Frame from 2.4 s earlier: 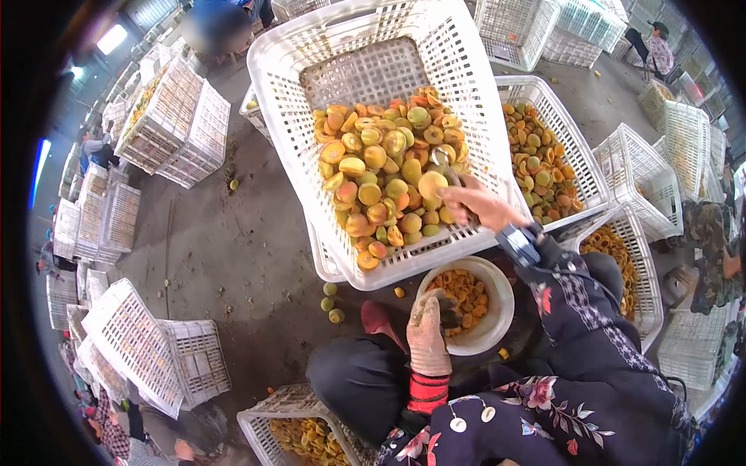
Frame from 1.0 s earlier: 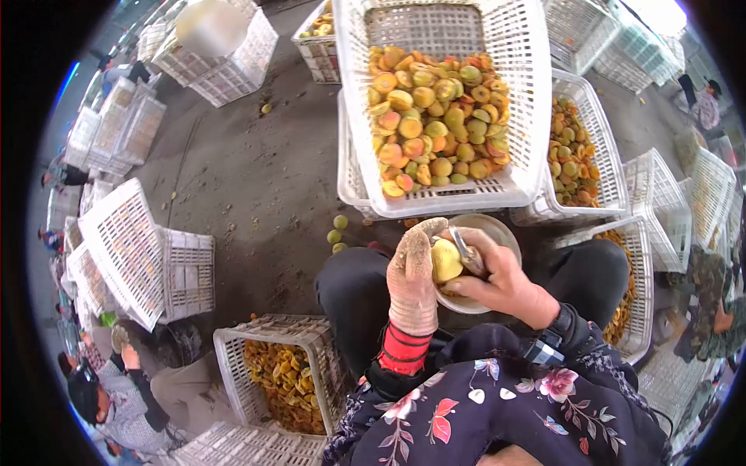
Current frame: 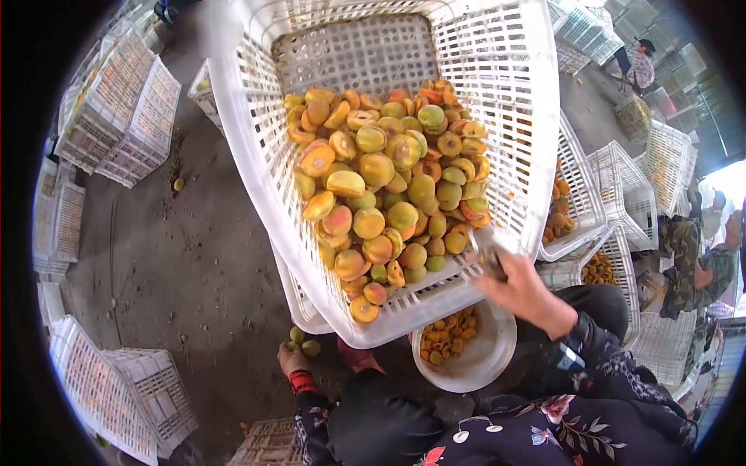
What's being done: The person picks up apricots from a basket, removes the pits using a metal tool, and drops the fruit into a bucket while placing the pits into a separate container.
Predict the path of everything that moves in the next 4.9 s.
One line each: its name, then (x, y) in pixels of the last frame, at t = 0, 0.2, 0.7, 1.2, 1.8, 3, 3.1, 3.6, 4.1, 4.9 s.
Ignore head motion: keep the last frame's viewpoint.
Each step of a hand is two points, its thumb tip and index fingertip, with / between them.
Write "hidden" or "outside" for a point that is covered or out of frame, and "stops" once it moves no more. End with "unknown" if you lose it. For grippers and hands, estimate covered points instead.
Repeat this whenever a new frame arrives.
metal pitting tool: (487, 256) (459, 156) (422, 138) (528, 355) (496, 398) (487, 420) (486, 411) (511, 362) (446, 244) (488, 368)
yellow apricot half: hidden hidden (403, 150) (502, 400) (491, 405) (482, 406) (470, 402) (506, 378) hidden hidden
left hand: (296, 345)/(285, 341) (290, 347)/(277, 344) (261, 379)/(261, 371) (461, 454)/(459, 397) (468, 411)/(484, 375) (450, 395)/(487, 385) (436, 396)/(469, 378) (496, 373)/(496, 352) (454, 380)/(459, 357) (443, 397)/(458, 368)
right hand: (475, 282)/(475, 259) (448, 182)/(462, 175) (408, 158)/(426, 173) (521, 396)/(503, 385) (508, 409)/(520, 392) (490, 440)/(490, 419) (491, 417)/(495, 399) (516, 382)/(513, 362) (441, 271)/(451, 266) (488, 399)/(484, 384)

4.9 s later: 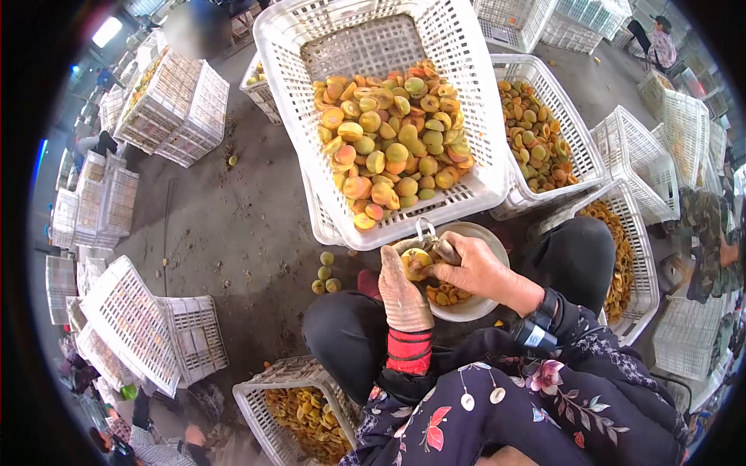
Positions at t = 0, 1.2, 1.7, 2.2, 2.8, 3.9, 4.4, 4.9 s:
metal pitting tool: (435, 241) (442, 283) (445, 284) (440, 279) (453, 295) (476, 280) (554, 159) (383, 190)
yellow-green apricot half: (416, 263) (425, 275) (430, 275) (429, 271) (435, 280) (415, 268) (542, 164) hidden
left hand: (391, 252)/(413, 242) (397, 250)/(425, 254) (409, 251)/(425, 252) (421, 252)/(429, 256) (426, 249)/(444, 269) (386, 243)/(410, 245) (431, 250)/(444, 244) (406, 250)/(412, 239)
right hand: (434, 269)/(437, 262) (445, 305)/(453, 289) (442, 300)/(444, 283) (443, 303)/(445, 283) (457, 319)/(455, 318) (477, 292)/(483, 280) (532, 178)/(540, 167) (390, 204)/(383, 185)

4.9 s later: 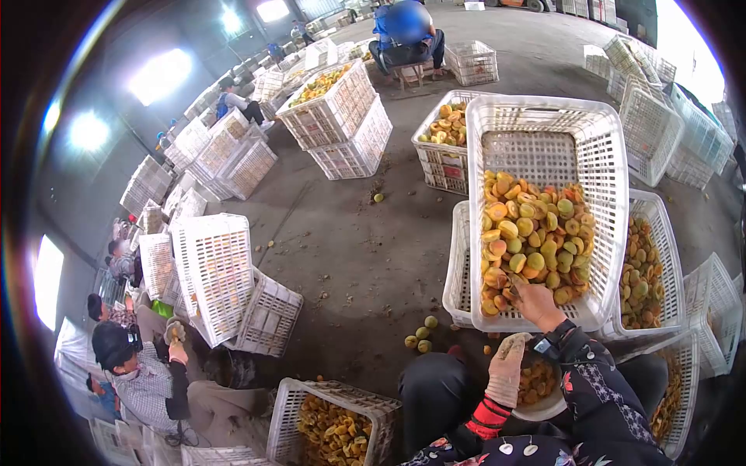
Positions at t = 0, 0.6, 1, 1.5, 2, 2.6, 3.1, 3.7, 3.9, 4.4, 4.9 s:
metal pitting tool: (515, 288) (545, 288) (522, 298) (528, 295) (535, 325) (540, 369) (538, 378) (540, 395) (536, 403) (578, 350) (550, 265)
orange apricot half: hidden hidden hidden hidden (529, 326) (531, 360) (535, 364) (535, 376) (524, 366) (562, 368) hidden
left hand: (521, 342)/(527, 336) (518, 342)/(524, 336) (519, 341)/(524, 334) (523, 341)/(528, 334) (514, 342)/(518, 327) (515, 341)/(533, 343) (529, 345)/(538, 357) (530, 344)/(543, 362) (519, 338)/(534, 352) (546, 354)/(556, 351) (536, 349)/(542, 343)
right hand: (517, 301)/(517, 283) (540, 301)/(548, 299) (519, 307)/(527, 298) (525, 305)/(531, 294) (538, 341)/(537, 323) (538, 387)/(550, 378) (535, 395)/(536, 388) (536, 409)/(536, 412) (536, 416)/(538, 412) (576, 368)/(577, 359) (549, 281)/(555, 259)

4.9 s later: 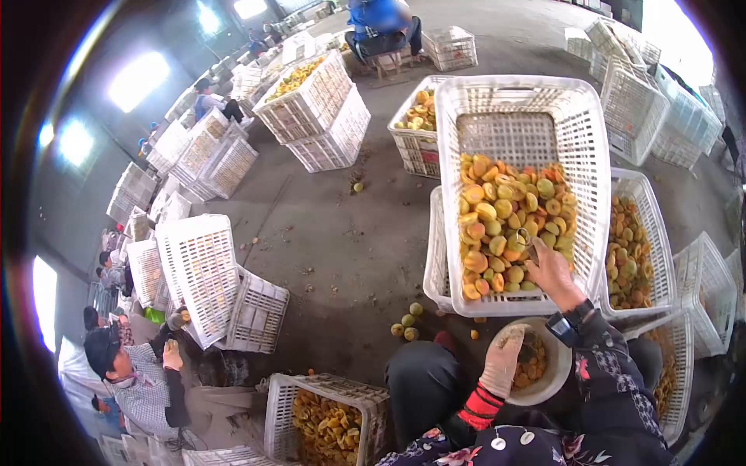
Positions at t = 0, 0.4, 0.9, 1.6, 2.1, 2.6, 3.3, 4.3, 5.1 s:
metal pitting tool: (530, 247) (531, 243) (540, 331) (525, 355) (527, 367) (526, 367) (521, 377) (525, 424) (541, 403)
yellow-orange apricot half: hidden hidden (516, 340) (520, 348) (520, 348) (521, 350) (516, 352) (526, 388) (541, 384)
left hand: (519, 333)/(526, 326) (514, 330)/(521, 324) (500, 325)/(518, 324) (521, 335)/(526, 337) (513, 329)/(521, 339) (520, 328)/(527, 336) (505, 327)/(518, 334) (537, 362)/(539, 371) (538, 347)/(552, 359)
right hand: (530, 263)/(536, 241) (525, 252)/(531, 242) (529, 353)/(540, 338) (524, 374)/(535, 365) (520, 389)/(520, 379) (522, 382)/(523, 367) (508, 389)/(504, 379) (520, 438)/(522, 439) (547, 402)/(541, 419)

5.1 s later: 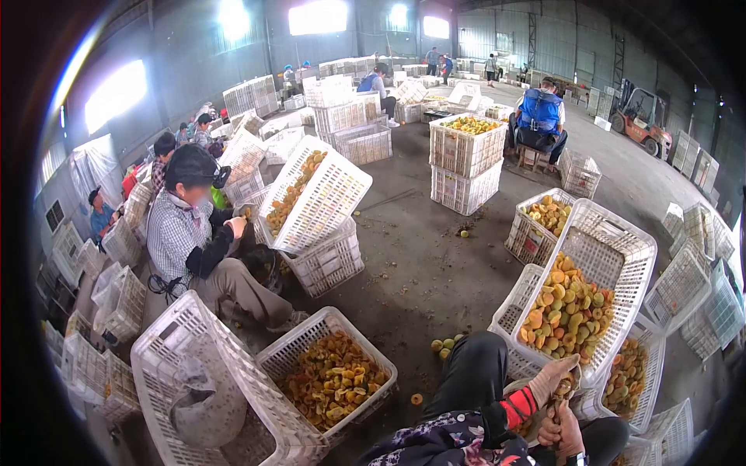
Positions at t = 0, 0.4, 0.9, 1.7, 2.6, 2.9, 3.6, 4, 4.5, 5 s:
metal pitting tool: (558, 400) (557, 391) (562, 381) (565, 319) (561, 368) (555, 383) (552, 387) (545, 388) (541, 385) (537, 386)
yellow-orange apricot half: (564, 384) (560, 369) (553, 385) hidden hidden hidden hidden hidden hidden hidden
yellow-green apricot half: hidden hidden hidden hidden (541, 358) (548, 372) stops
left hand: (575, 353)/(577, 369) (561, 342)/(567, 356) (550, 375)/(556, 361) (539, 358)/(546, 362) (548, 354)/(545, 354) (548, 350)/(554, 368) (551, 357)/(552, 376) (551, 353)/(557, 372) (548, 354)/(553, 367) (548, 353)/(551, 368)
right hand: (562, 401)/(553, 415) (547, 403)/(549, 404) (554, 390)/(557, 384) (557, 328)/(568, 321) (555, 372)/(553, 378) (554, 393)/(562, 393) (549, 402)/(559, 400) (541, 401)/(550, 400) (539, 398)/(543, 393) (536, 402)/(541, 397)

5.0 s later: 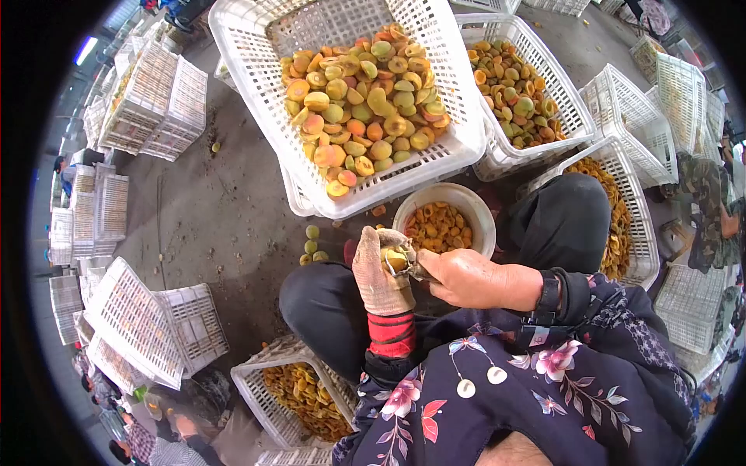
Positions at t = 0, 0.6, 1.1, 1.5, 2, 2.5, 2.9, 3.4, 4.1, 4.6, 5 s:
metal pitting tool: (409, 266) (415, 267) (417, 267) (426, 267) (427, 266) (429, 266) (427, 268) (443, 254) (439, 201) (342, 144) (336, 147)
yellow-green apricot half: (394, 257) (398, 253) (403, 252) (410, 250) (409, 255) (412, 251) (416, 249) (395, 243) (443, 221) hidden hidden
left hand: (367, 233)/(395, 241) (371, 227)/(395, 236) (376, 222)/(401, 234) (389, 219)/(410, 235) (387, 218)/(415, 239) (385, 218)/(415, 237) (388, 216)/(410, 230) (358, 219)/(389, 217) (398, 219)/(422, 212) (376, 230)/(384, 217) (353, 232)/(364, 218)
right hand: (430, 289)/(430, 269) (419, 288)/(417, 273) (423, 279)/(421, 264) (427, 279)/(426, 267) (440, 296)/(442, 298) (438, 297)/(436, 300) (430, 289)/(433, 263) (461, 272)/(464, 261) (449, 224)/(452, 210) (345, 164)/(353, 150) (334, 169)/(345, 163)

